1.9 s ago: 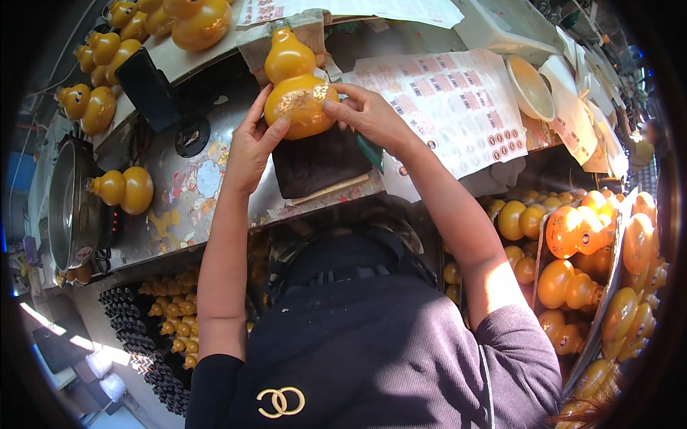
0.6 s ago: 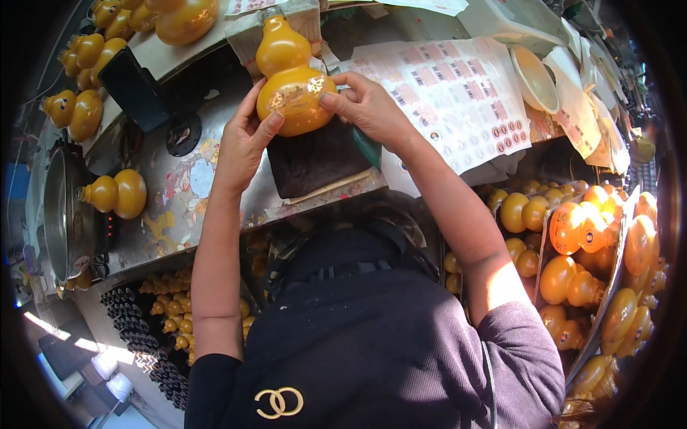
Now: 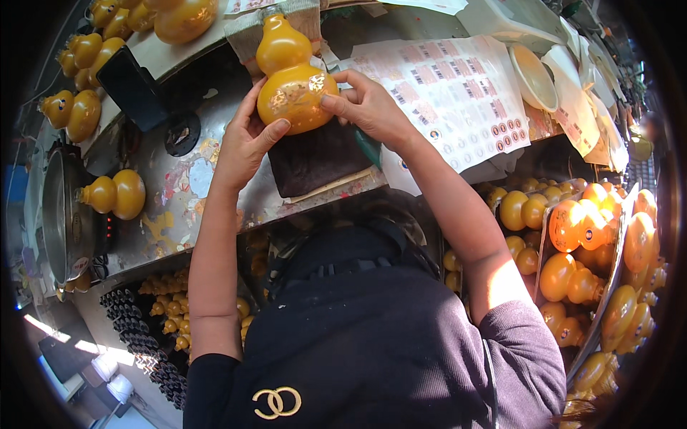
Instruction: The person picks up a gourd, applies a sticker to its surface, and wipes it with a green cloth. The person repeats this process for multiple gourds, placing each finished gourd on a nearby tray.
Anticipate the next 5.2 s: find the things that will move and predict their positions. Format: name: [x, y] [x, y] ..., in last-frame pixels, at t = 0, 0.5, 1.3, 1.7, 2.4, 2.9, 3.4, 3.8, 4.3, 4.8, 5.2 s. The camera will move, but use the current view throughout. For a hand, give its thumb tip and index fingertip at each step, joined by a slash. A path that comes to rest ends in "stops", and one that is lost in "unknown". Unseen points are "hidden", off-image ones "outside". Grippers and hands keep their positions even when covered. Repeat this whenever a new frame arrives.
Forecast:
green squeegee card: [367, 146] [326, 119] [374, 113] [283, 153] [355, 129] [355, 129] [371, 135] [374, 130] [374, 129] [355, 143] [353, 146]
left hand: [290, 120]/[269, 79] [292, 113]/[269, 77] [278, 99]/[272, 76] [270, 95]/[278, 76] [281, 94]/[273, 78] [261, 91]/[275, 78] [286, 90]/[270, 72] [277, 88]/[270, 70] [271, 86]/[270, 68] [262, 86]/[269, 73] [257, 84]/[270, 73]
right hand: [320, 99]/[325, 90] [324, 130]/[331, 108] [365, 122]/[370, 98] [308, 162]/[277, 141] [308, 82]/[309, 81] [314, 71]/[311, 81] [326, 87]/[315, 72] [326, 94]/[314, 69] [323, 94]/[307, 69] [313, 78]/[305, 74] [314, 72]/[306, 76]

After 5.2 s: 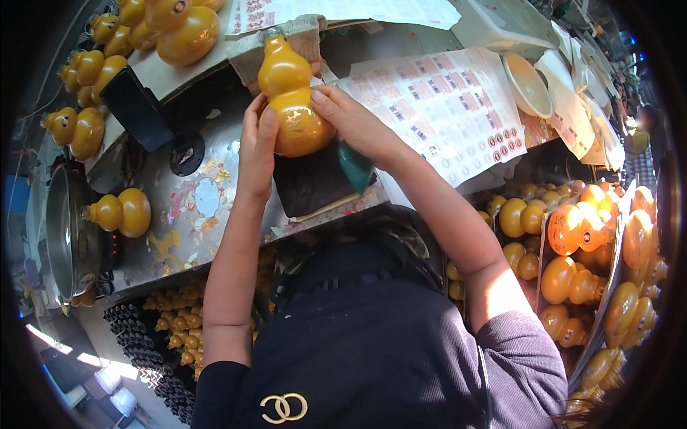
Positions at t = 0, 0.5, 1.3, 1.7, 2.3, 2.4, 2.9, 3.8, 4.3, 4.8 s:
green squeegee card: [355, 165] [356, 173] [320, 118] [309, 76] [346, 97] [347, 93] [354, 111] [284, 179] [278, 80] [321, 109]
left hand: [261, 107]/[273, 95] [250, 114]/[271, 98] [265, 109]/[270, 92] [263, 107]/[269, 91] [260, 106]/[266, 89] [256, 107]/[264, 88] [259, 107]/[266, 89] [261, 101]/[281, 93] [258, 106]/[279, 93] [275, 108]/[269, 88]
right hand: [315, 95]/[307, 97] [319, 101]/[313, 96] [322, 127]/[311, 87] [303, 80]/[299, 50] [343, 90]/[353, 70] [344, 89]/[355, 68] [350, 110]/[368, 88] [296, 182]/[284, 172] [277, 88]/[263, 63] [314, 108]/[334, 75]

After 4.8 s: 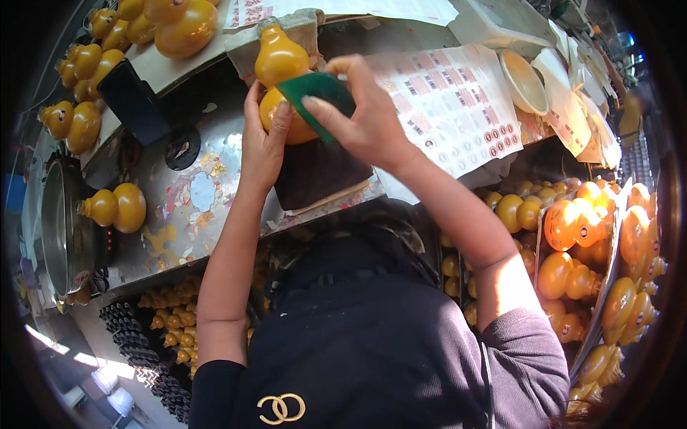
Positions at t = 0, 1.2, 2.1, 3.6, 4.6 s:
green squeegee card: [318, 101] [341, 107] [485, 183] [352, 106] [353, 105]
left hand: [272, 99]/[265, 81] [239, 98]/[255, 86] [237, 80]/[245, 74] [271, 79]/[270, 75] [270, 64]/[261, 57]
right hand: [311, 99]/[331, 67] [332, 108]/[347, 84] [493, 159]/[492, 164] [295, 56]/[301, 59] [284, 59]/[298, 66]

